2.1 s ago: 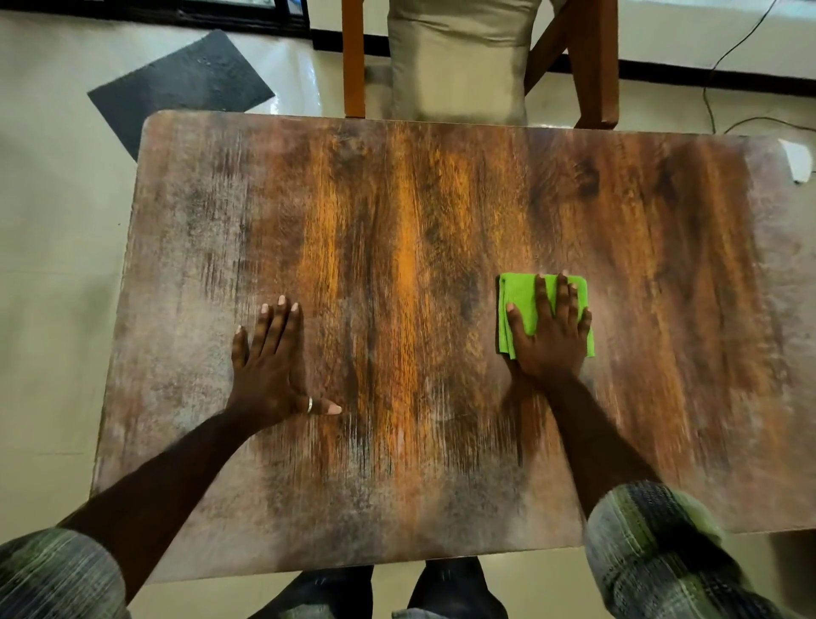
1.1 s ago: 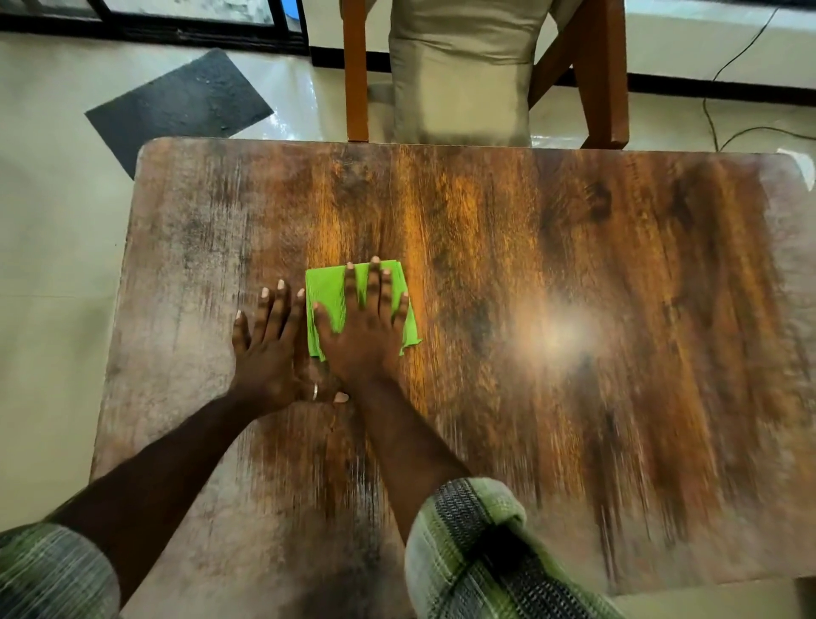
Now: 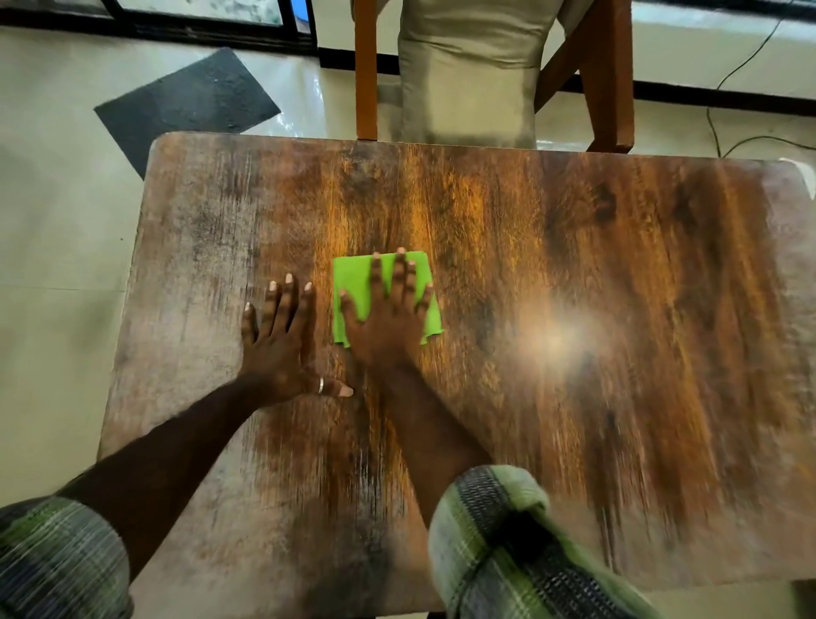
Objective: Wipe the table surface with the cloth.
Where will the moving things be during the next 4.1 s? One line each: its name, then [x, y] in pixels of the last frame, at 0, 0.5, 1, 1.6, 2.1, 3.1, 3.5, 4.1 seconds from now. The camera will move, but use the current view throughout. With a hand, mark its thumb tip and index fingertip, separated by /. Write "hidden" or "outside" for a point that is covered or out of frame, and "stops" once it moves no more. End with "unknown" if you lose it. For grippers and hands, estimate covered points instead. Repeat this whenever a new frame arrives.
folded green cloth: [385, 297] [508, 296] [553, 287] [552, 239] [472, 233] [562, 238] [379, 239] [556, 239]
left hand: [352, 392]/[306, 287] [352, 393]/[306, 285] [355, 391]/[309, 286] [352, 303]/[315, 203] [351, 311]/[315, 207] [349, 301]/[314, 207] [351, 300]/[314, 208] [350, 309]/[314, 206]
right hand: [347, 294]/[382, 256] [477, 288]/[512, 259] [522, 281]/[553, 249] [522, 231]/[551, 202] [442, 225]/[472, 197] [532, 225]/[565, 207] [343, 234]/[375, 201] [525, 228]/[560, 209]

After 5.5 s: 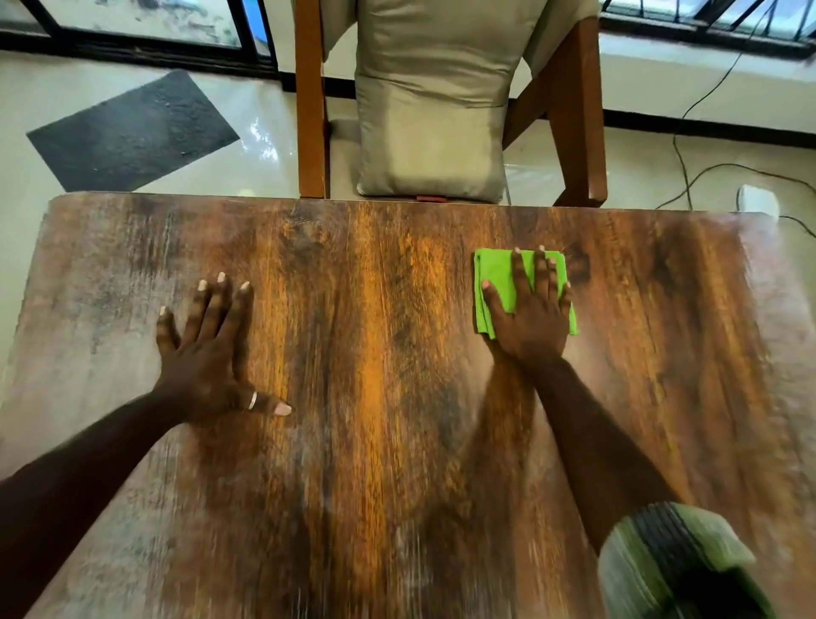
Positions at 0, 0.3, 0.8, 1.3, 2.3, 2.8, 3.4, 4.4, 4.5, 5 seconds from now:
folded green cloth: [523, 292] [514, 236] [514, 236] [315, 243] [481, 232] [292, 248] [518, 247] [279, 238] [279, 239] [123, 233]
left hand: [284, 409]/[245, 285] [287, 409]/[247, 286] [281, 324]/[243, 212] [283, 324]/[239, 215] [280, 322]/[234, 213] [279, 318]/[232, 216] [279, 323]/[227, 213] [137, 331]/[70, 227] [105, 338]/[31, 233] [60, 328]/[13, 243]
right hand: [491, 285]/[521, 252] [482, 227]/[511, 199] [481, 229]/[511, 199] [270, 241]/[308, 205] [448, 220]/[484, 197] [250, 249]/[284, 211] [486, 233]/[523, 214] [234, 229]/[279, 198] [235, 228]/[280, 197] [64, 225]/[114, 187]

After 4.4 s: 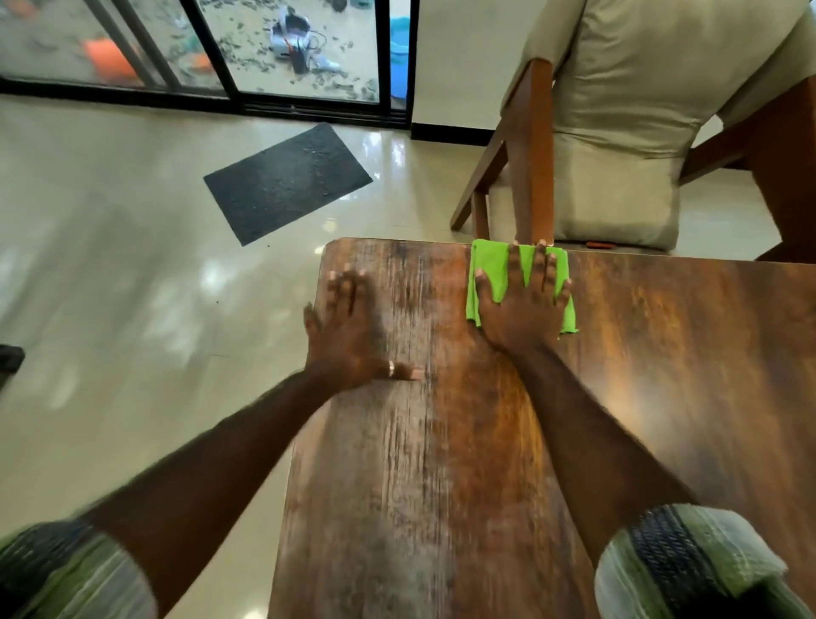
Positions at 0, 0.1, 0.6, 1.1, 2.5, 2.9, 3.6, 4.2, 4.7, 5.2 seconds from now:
folded green cloth: [520, 286] [521, 286] [387, 276] [478, 277] [562, 319] [562, 320] [542, 351] [383, 353] [568, 357] [375, 356]
left hand: [423, 369]/[359, 271] [397, 373]/[329, 275] [386, 364]/[314, 283] [390, 373]/[311, 282] [391, 480]/[301, 365] [390, 481]/[300, 365] [389, 476]/[306, 362] [378, 450]/[312, 363] [391, 476]/[310, 362] [381, 462]/[314, 367]
right hand: [484, 276]/[519, 248] [485, 275]/[521, 247] [349, 268]/[382, 235] [452, 265]/[476, 238] [530, 307]/[560, 280] [531, 309]/[560, 280] [509, 339]/[545, 309] [346, 344]/[381, 307] [534, 343]/[567, 312] [336, 352]/[370, 311]

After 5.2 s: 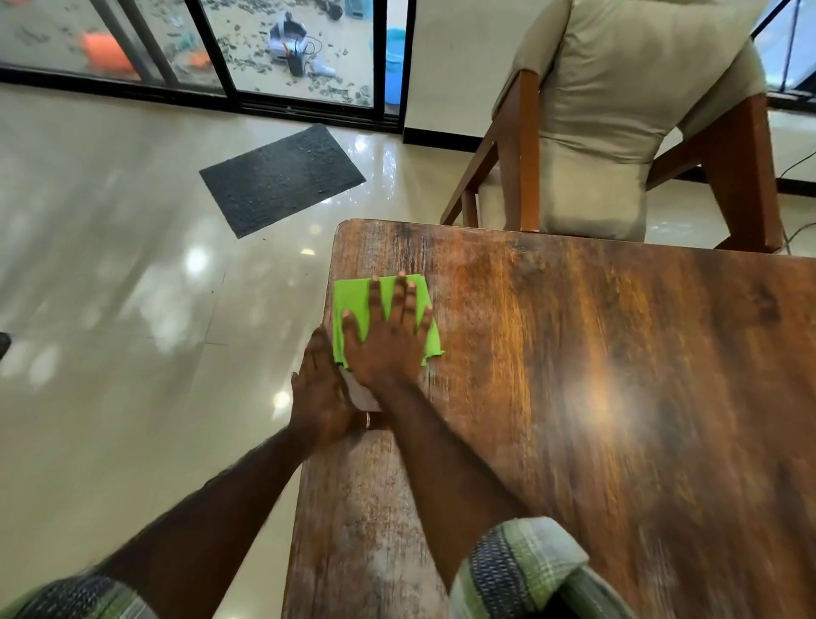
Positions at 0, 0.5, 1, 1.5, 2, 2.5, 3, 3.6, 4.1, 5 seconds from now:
folded green cloth: [385, 319] [514, 319] [573, 375] [578, 409] [428, 384] [448, 388] [562, 392] [376, 388] [577, 384] [419, 393]
left hand: [397, 398]/[332, 326] [401, 414]/[328, 323] [405, 421]/[324, 333] [407, 507]/[319, 399] [407, 498]/[312, 398] [406, 499]/[313, 398] [405, 497]/[314, 397] [372, 464]/[312, 397] [402, 494]/[319, 396] [395, 489]/[320, 397]
right hand: [351, 313]/[380, 280] [484, 311]/[513, 284] [543, 365]/[572, 335] [549, 398]/[578, 366] [396, 370]/[430, 338] [415, 378]/[448, 344] [530, 381]/[562, 353] [343, 382]/[372, 343] [549, 374]/[577, 346] [382, 386]/[413, 347]

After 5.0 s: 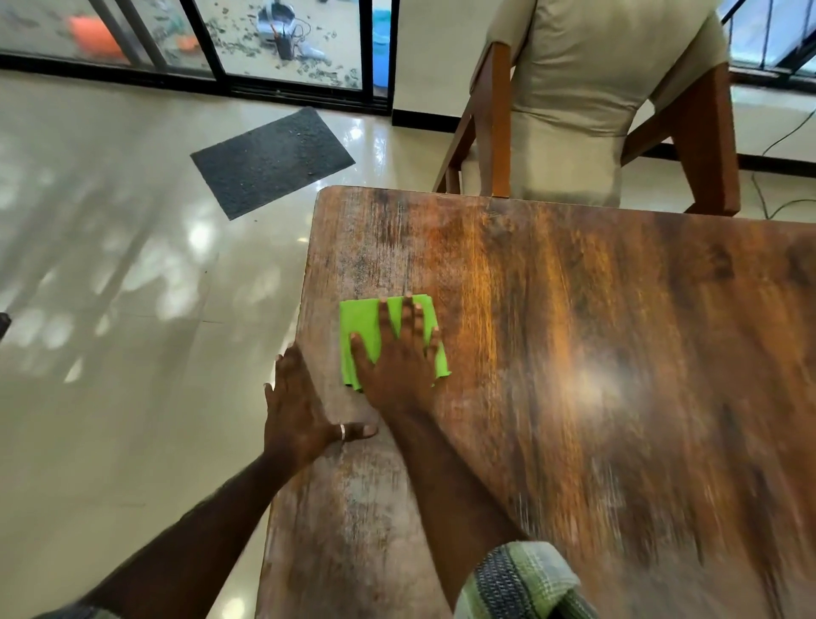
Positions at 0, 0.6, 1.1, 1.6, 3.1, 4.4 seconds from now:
folded green cloth: [393, 341] [523, 340] [520, 430] [520, 430] [498, 420] [531, 416]
left hand: [370, 423]/[301, 344] [381, 430]/[311, 340] [379, 436]/[301, 349] [367, 506]/[285, 412] stops
right hand: [358, 334]/[387, 300] [493, 329]/[524, 301] [488, 420]/[522, 386] [488, 419]/[522, 386] [467, 409]/[507, 379] [497, 407]/[534, 372]

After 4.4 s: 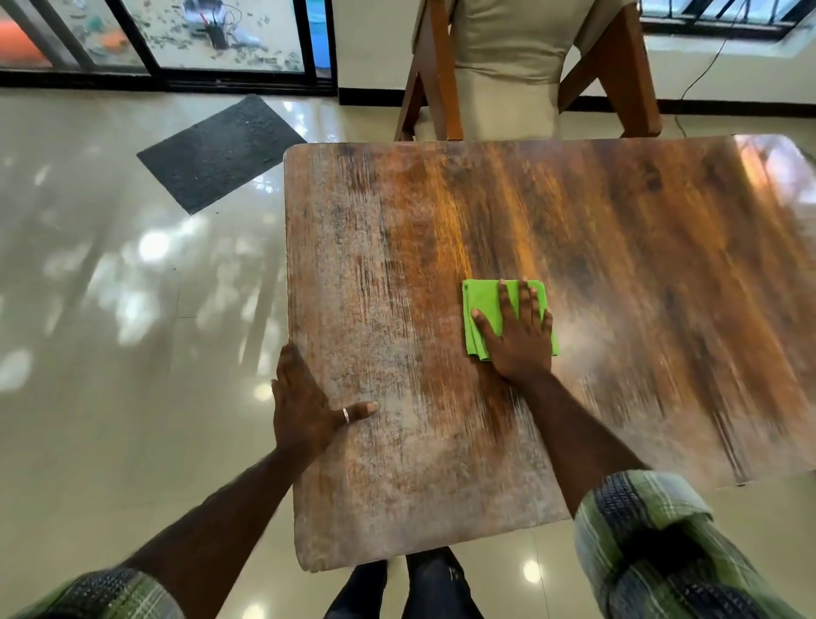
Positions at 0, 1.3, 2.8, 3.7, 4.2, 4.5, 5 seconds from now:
folded green cloth: [509, 319] [354, 409] [501, 386] [352, 508] [522, 462] [607, 454] [369, 452]
left hand: [378, 403]/[295, 339] [359, 480]/[297, 415] [385, 497]/[303, 413] [349, 610]/[296, 507] [343, 571]/[291, 500] stops
right hand: [479, 315]/[506, 283] [317, 411]/[349, 366] [468, 386]/[499, 349] [312, 518]/[342, 461] [489, 454]/[522, 418] [576, 442]/[612, 416] [332, 452]/[364, 405]

